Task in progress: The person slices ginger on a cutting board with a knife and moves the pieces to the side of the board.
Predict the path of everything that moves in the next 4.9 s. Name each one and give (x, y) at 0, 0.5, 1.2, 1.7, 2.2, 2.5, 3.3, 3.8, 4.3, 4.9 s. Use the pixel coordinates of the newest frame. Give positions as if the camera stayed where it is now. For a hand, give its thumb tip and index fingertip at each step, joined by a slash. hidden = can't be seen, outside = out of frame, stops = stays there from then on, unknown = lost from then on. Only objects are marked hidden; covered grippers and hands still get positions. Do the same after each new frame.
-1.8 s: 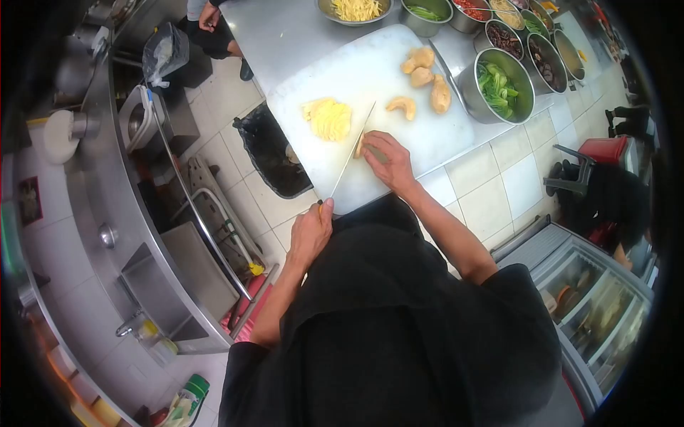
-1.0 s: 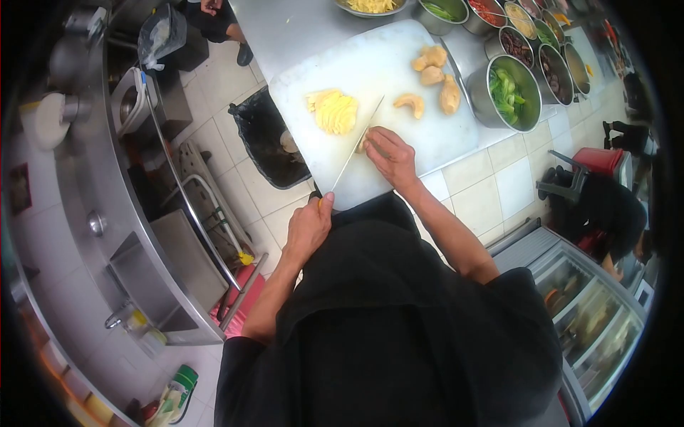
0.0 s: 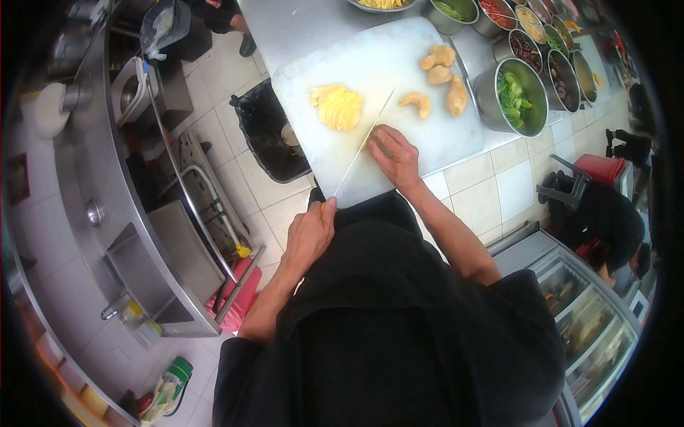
long knife with yellow handle: (353, 163) (352, 168) (352, 144) (351, 142) (355, 159) (355, 162) (354, 165) (359, 152) (364, 138) (357, 152)
left hand: (333, 198)/(323, 216) (332, 204)/(322, 222) (336, 172)/(328, 192) (333, 170)/(326, 191) (335, 193)/(327, 211) (337, 196)/(327, 215) (337, 199)/(327, 218) (345, 185)/(336, 202) (347, 166)/(338, 185) (342, 183)/(333, 202)

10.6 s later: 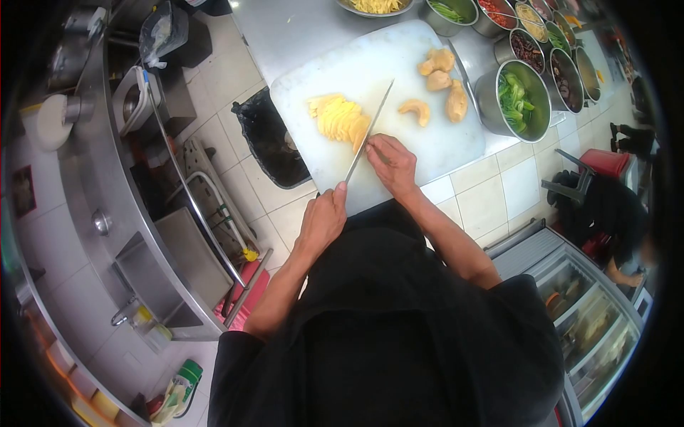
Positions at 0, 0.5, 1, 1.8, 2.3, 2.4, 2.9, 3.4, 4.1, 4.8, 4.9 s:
long knife with yellow handle: (358, 154) (364, 143) (369, 132) (284, 151) (264, 165) (260, 168) (252, 171) (250, 169) (253, 177) (285, 167) (285, 169)
pile of yellow ginger slices: (340, 120) (340, 120) (340, 120) (339, 119) (327, 118) (325, 119) (320, 119) (318, 122) (330, 139) (361, 157) (361, 157)
left hand: (342, 183)/(338, 203) (348, 169)/(343, 191) (352, 155)/(347, 175) (268, 179)/(285, 207) (250, 192)/(269, 216) (248, 193)/(266, 217) (241, 196)/(259, 218) (241, 195)/(259, 218) (241, 194)/(258, 216) (271, 192)/(288, 215) (274, 192)/(289, 216)
right hand: (370, 147)/(372, 140) (370, 148)/(371, 140) (370, 146)/(371, 140) (345, 153)/(360, 104) (318, 138)/(341, 93) (317, 140)/(339, 96) (310, 133)/(320, 97) (309, 134)/(311, 101) (323, 150)/(320, 125) (349, 129)/(330, 117) (381, 101)/(347, 98)

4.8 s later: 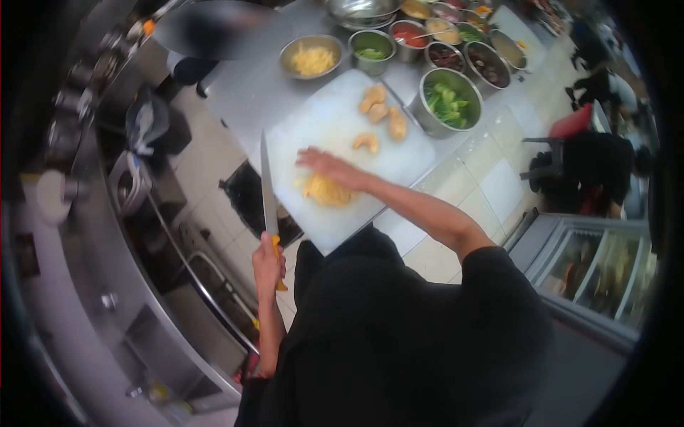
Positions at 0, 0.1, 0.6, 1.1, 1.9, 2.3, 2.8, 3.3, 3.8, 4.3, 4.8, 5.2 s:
long knife with yellow handle: (270, 211) (270, 211) (269, 217) (260, 209) (254, 216) (272, 210) (289, 201) (301, 181) (302, 190) (303, 173) stops
left hand: (263, 233)/(281, 253) (264, 231)/(282, 252) (263, 236)/(279, 256) (250, 227)/(265, 249) (245, 233)/(260, 254) (264, 228)/(276, 251) (281, 222)/(286, 242) (293, 195)/(293, 217) (293, 208)/(294, 227) (294, 189)/(295, 210) stops
right hand: (314, 168)/(298, 164) (330, 137)/(306, 144) (360, 194)/(350, 179) (331, 178)/(323, 166) (330, 174)/(326, 167) (356, 192)/(350, 188) (334, 185)/(326, 178) (330, 192)/(314, 188) stops

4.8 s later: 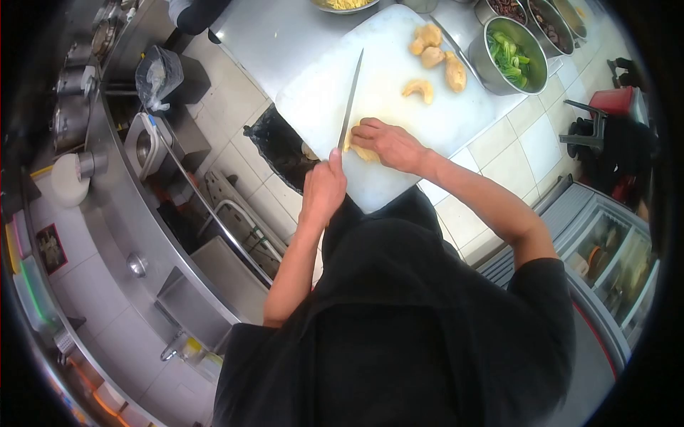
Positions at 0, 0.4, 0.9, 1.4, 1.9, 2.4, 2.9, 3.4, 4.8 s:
long knife with yellow handle: (344, 128) (347, 123) (350, 120) (350, 122) (351, 125) (351, 127) (352, 125) (354, 121) (356, 141)
left hand: (334, 149)/(337, 173) (338, 145)/(338, 168) (340, 138)/(340, 161) (341, 142)/(342, 166) (342, 147)/(342, 168) (343, 150)/(343, 172) (343, 145)/(344, 169) (345, 142)/(346, 166) (355, 167)/(352, 183)

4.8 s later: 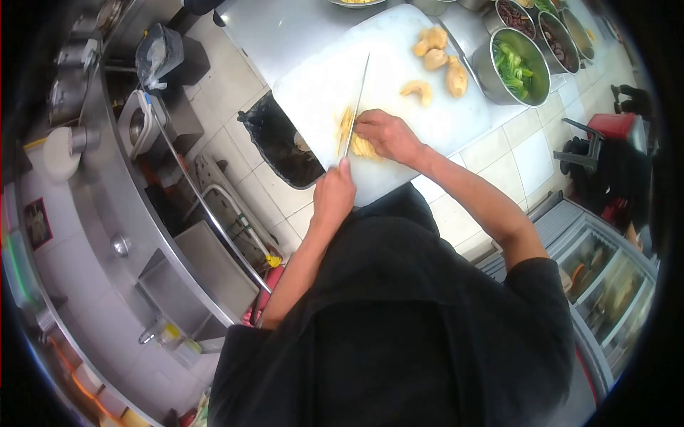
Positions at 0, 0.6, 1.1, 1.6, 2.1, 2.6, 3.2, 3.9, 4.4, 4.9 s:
long knife with yellow handle: (349, 135) (353, 118) (352, 125) (352, 134) (351, 148) (352, 149) (352, 149) (351, 151) (357, 117) (353, 153)
left hand: (346, 160)/(342, 177) (347, 139)/(346, 159) (347, 149)/(345, 169) (349, 159)/(345, 176) (346, 173)/(345, 193) (345, 174)/(345, 196) (345, 172)/(344, 196) (343, 177)/(344, 202) (348, 136)/(348, 161) (344, 180)/(343, 202)

